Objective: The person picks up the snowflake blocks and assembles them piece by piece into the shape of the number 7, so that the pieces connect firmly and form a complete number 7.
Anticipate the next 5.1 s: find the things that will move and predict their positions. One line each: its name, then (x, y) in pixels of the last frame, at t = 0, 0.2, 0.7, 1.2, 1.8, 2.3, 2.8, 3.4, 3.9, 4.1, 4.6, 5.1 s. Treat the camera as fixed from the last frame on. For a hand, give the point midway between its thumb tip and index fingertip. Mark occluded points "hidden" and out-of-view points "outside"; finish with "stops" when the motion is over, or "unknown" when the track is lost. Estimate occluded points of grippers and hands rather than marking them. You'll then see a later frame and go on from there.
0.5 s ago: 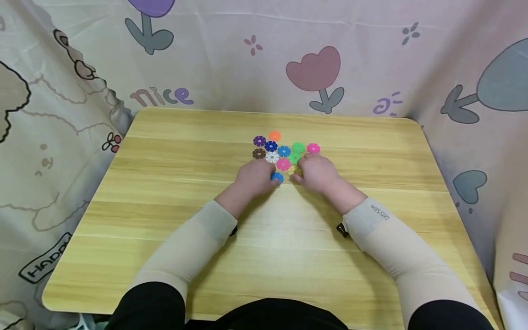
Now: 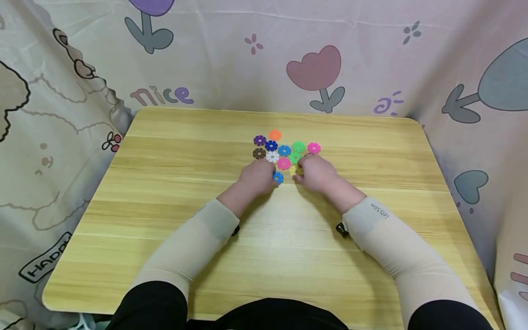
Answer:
blue snowflake block: (277, 178) (278, 177) (277, 177) (276, 169) (276, 170) (276, 173) (276, 173) (277, 172) (277, 169) (274, 168) (270, 169) hidden
yellow snowflake block: (295, 171) (296, 172) (296, 174) (292, 171) (290, 168) (288, 171) (287, 171) (285, 171) (286, 168) (284, 170) (280, 170) (280, 170)
left hand: (270, 181) (271, 180) (270, 174) (267, 172) (266, 174) (268, 176) (268, 175) (269, 175) (271, 164) (276, 169) stops
right hand: (292, 174) (292, 173) (295, 173) (291, 173) (290, 170) (287, 173) (287, 173) (285, 173) (286, 171) (284, 172) (294, 167) (306, 160)

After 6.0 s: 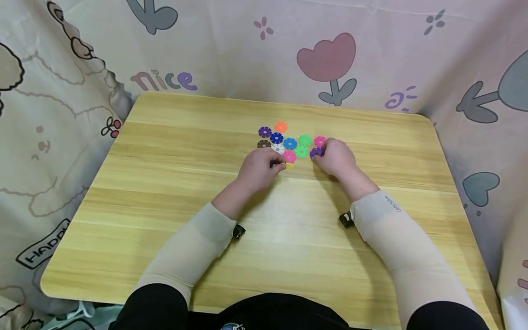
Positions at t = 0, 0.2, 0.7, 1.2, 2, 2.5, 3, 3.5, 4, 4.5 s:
purple snowflake block: (316, 153) (316, 156) (311, 157) (302, 160) (297, 163) (297, 162) (295, 163) (294, 163) (289, 161) (289, 161)
right hand: (314, 156) (316, 154) (310, 157) (300, 160) (296, 161) (296, 161) (294, 162) (290, 161) (319, 141) (319, 138)

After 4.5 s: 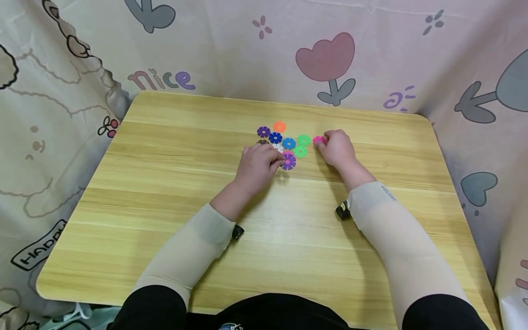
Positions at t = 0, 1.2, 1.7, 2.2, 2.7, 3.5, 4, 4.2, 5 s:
pink snowflake block: (319, 141) (320, 151) (314, 153) (305, 159) (302, 161) (300, 163) (298, 160) (293, 161) (287, 159)
right hand: (317, 138) (319, 147) (314, 152) (304, 158) (302, 160) (299, 163) (296, 161) (292, 163) (305, 149)

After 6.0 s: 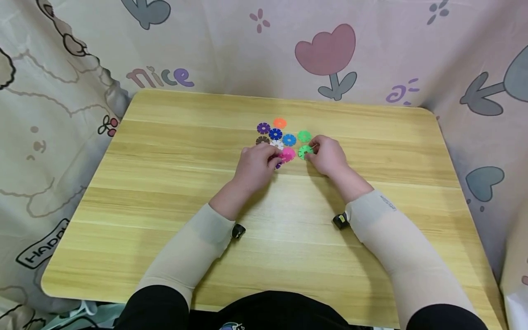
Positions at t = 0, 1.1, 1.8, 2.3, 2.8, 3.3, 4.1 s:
purple snowflake block: (279, 165) (279, 167) (280, 169) (280, 168) (284, 173) (282, 181) (280, 186)
pink snowflake block: (285, 156) (286, 156) (287, 157) (287, 157) (288, 159) (287, 171) (283, 175)
green snowflake block: (305, 152) (304, 158) (299, 158) (297, 157) (299, 156) (294, 161) (287, 164)
right hand: (304, 150) (303, 154) (299, 155) (297, 156) (297, 152) (294, 156) (296, 151)

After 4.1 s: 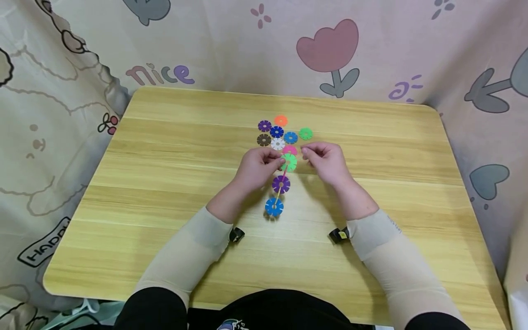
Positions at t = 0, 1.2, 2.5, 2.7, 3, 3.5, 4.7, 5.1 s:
green snowflake block: (289, 162) (286, 159) (284, 157) (283, 155) stops
green snowflake block: (306, 134) (305, 134) (307, 140) (306, 142) (302, 148) (297, 153) (292, 156) (289, 156)
left hand: (279, 161) (277, 158) (274, 157) stops
right hand: (298, 149) (303, 131) (308, 138) (308, 141) (304, 147) (299, 152) (295, 155) (292, 156)

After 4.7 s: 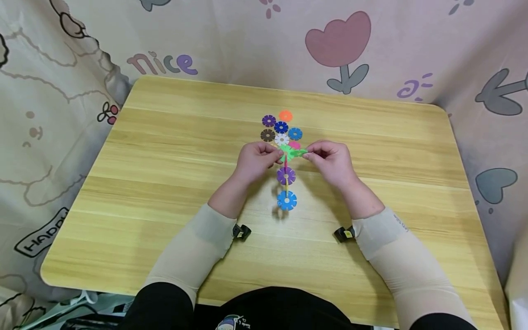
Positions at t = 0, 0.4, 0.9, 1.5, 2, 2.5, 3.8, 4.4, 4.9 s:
blue snowflake block: (287, 201) (283, 200) (284, 202) (269, 201) (266, 199) (264, 199) (266, 199) stops
yellow snowflake block: (287, 189) (284, 188) (283, 190) (271, 190) stops
purple snowflake block: (286, 176) (284, 175) (283, 178) (276, 179) (272, 176) (269, 177) (270, 177) stops
green snowflake block: (285, 153) (285, 153) (282, 155) (276, 156) (270, 154) (268, 154) hidden hidden hidden
green snowflake block: (298, 153) (295, 153) (293, 154) (290, 156) (283, 154) stops
pink snowflake block: (295, 146) (295, 146) (295, 146) (295, 146) (295, 146) (293, 147) (300, 156) (298, 155) (295, 155)
right hand: (301, 152) (298, 154) (296, 154) (291, 157) (297, 147) (288, 149) (300, 151) (298, 153) (294, 152)

